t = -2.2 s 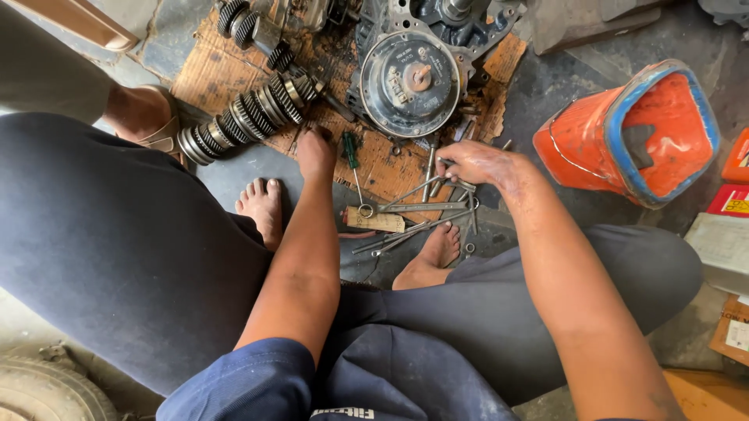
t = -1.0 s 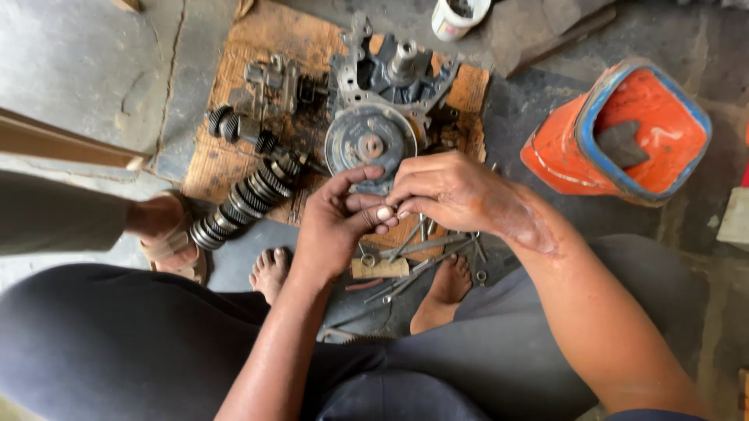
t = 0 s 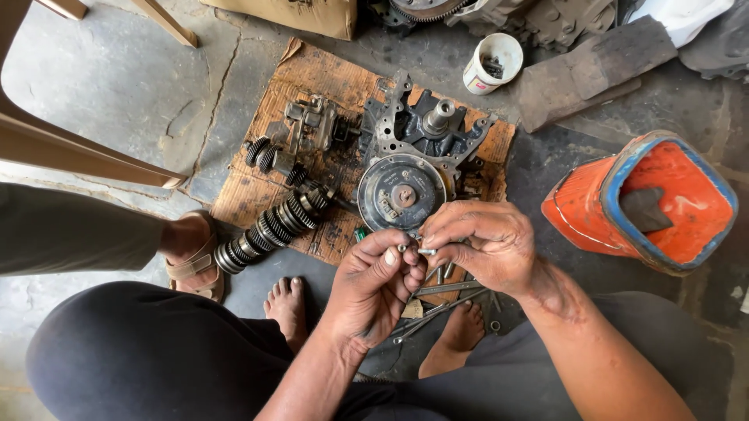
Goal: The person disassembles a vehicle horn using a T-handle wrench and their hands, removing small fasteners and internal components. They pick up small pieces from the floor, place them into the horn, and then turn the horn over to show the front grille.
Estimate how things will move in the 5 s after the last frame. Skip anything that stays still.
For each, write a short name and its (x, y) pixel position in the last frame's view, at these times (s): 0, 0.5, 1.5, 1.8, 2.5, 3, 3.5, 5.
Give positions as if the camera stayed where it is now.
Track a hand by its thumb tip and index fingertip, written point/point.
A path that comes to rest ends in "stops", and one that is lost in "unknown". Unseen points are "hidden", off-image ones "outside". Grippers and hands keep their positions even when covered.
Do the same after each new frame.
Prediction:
small silver bolt: (426, 251) (419, 261) (421, 260) (421, 263) (421, 264) (424, 265) (423, 263) (424, 269)
left hand: (392, 249)/(402, 239) (399, 263)/(397, 255) (410, 272)/(406, 258) (410, 275)/(408, 261) (410, 277)/(407, 264) (414, 280)/(412, 267) stops
right hand: (434, 257)/(435, 245) (429, 271)/(428, 255) (428, 266)/(429, 249) (428, 267)/(429, 250) (426, 282)/(427, 251) (427, 272)/(429, 255) (431, 263)/(424, 250) (426, 279)/(432, 261)

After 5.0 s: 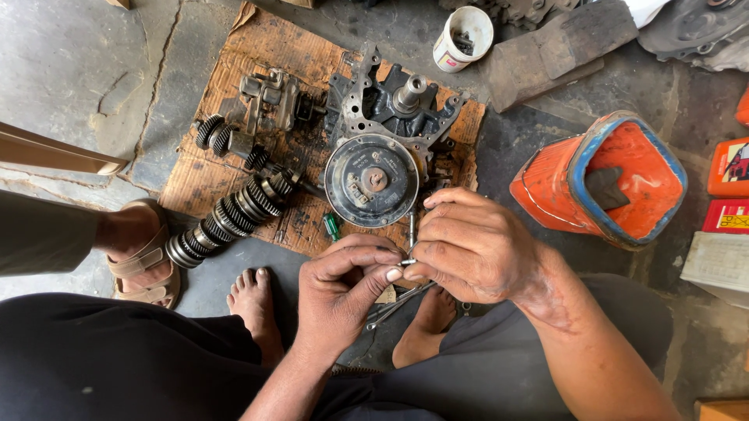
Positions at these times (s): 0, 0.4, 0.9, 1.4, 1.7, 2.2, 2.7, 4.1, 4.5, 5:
left hand: (396, 271)/(396, 257) (395, 270)/(394, 255) (396, 269)/(395, 255) (395, 268)/(394, 254) (395, 268)/(394, 254) (399, 270)/(398, 256) (397, 267)/(395, 253) (397, 268)/(395, 256) (373, 257)/(376, 243) unknown
right hand: (410, 273)/(416, 254) (410, 288)/(414, 240) (408, 274)/(418, 243) (406, 266)/(418, 244) (408, 269)/(417, 245) (407, 266)/(414, 247) (407, 270)/(417, 245) (407, 269)/(416, 248) (421, 264)/(426, 225) (587, 346)/(587, 343)

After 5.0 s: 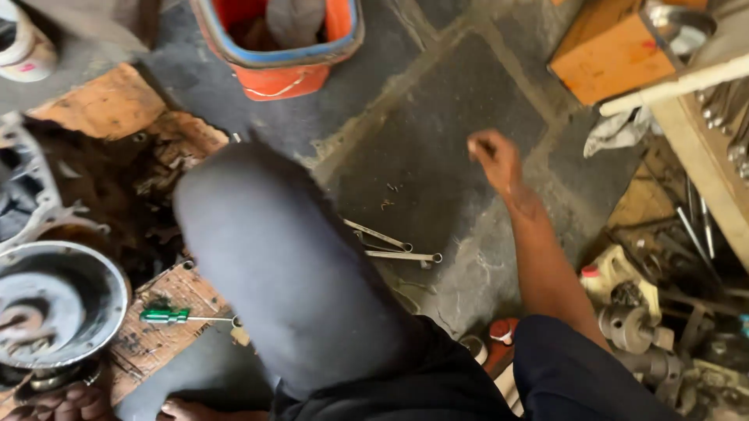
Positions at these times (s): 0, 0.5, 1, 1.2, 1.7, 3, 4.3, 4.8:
handful of small nuts and bolts: (392, 189) (392, 189) (402, 196) (411, 192) (418, 198) (403, 199) (406, 194) hidden
right hand: (463, 151)/(462, 147) (399, 210)/(401, 193) (399, 203)/(401, 197) (405, 197)/(407, 193) (419, 196)/(417, 190) (395, 196)/(394, 193) (401, 195)/(401, 192) (418, 123)/(420, 118)

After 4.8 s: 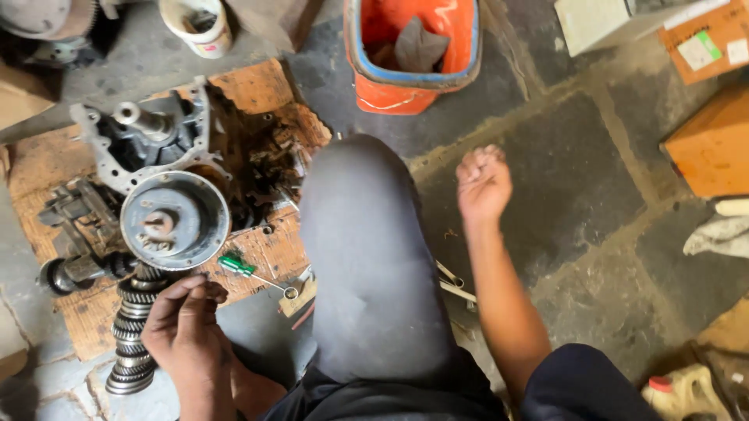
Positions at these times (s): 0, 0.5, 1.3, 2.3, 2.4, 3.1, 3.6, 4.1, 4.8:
handful of small nuts and bolts: hidden hidden (179, 296) (177, 321) (173, 325) (173, 317) (170, 322) (173, 301) (183, 292)
left hand: (194, 290)/(192, 281) (215, 279)/(219, 262) (186, 291)/(195, 275) (123, 335)/(177, 282) (116, 341)/(171, 281) (105, 348)/(166, 266) (108, 341)/(164, 269) (183, 301)/(193, 282) (193, 297)/(204, 280)
right hand: (494, 157)/(496, 153) (201, 344)/(165, 360) (178, 309)/(145, 311) (162, 291)/(137, 289) (159, 289)/(133, 287) (178, 299)/(145, 304) (190, 316)/(169, 315) (163, 309)/(142, 310) (171, 309)/(156, 295)

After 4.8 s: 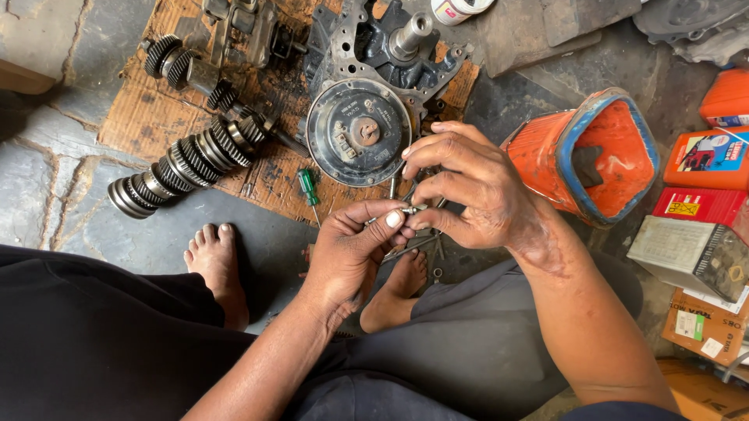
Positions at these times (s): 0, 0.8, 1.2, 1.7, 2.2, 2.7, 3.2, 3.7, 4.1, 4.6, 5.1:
handful of small nuts and bolts: (410, 210) (380, 220) (386, 230) (394, 212) (398, 210) (397, 205) (395, 202) (395, 202) (393, 202) (398, 208) (393, 198)
left hand: (394, 215)/(406, 208) (316, 179)/(409, 178) (318, 183)/(408, 177) (385, 205)/(402, 195) (384, 207)/(397, 203) (384, 208)/(393, 202) (381, 206)/(390, 201) (381, 204)/(390, 201) (381, 205)/(391, 202) (384, 207)/(393, 204) (377, 199)/(391, 197)
right hand: (408, 220)/(420, 203) (404, 241)/(400, 222) (399, 220)/(389, 209) (402, 213)/(402, 203) (401, 216)/(406, 201) (395, 221)/(408, 199) (396, 213)/(408, 197) (396, 213)/(406, 190) (396, 213)/(405, 193) (394, 202)/(399, 196) (395, 211)/(400, 189)

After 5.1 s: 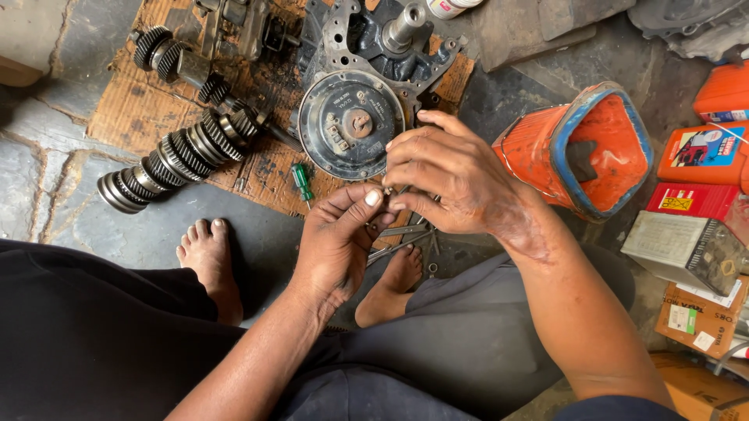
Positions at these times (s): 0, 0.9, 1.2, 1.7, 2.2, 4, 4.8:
handful of small nuts and bolts: (387, 192) (365, 215) (367, 213) (356, 206) hidden (450, 280) hidden
left hand: (371, 192)/(386, 191) (276, 174)/(387, 156) (271, 175)/(386, 155) (256, 194)/(368, 145) (325, 299)/(376, 165) unknown
right hand: (389, 204)/(394, 182) (387, 220)/(376, 201) (393, 228)/(368, 195) (408, 182)/(363, 153) (372, 173)/(317, 174) (450, 283)/(451, 275) (650, 246)/(654, 239)

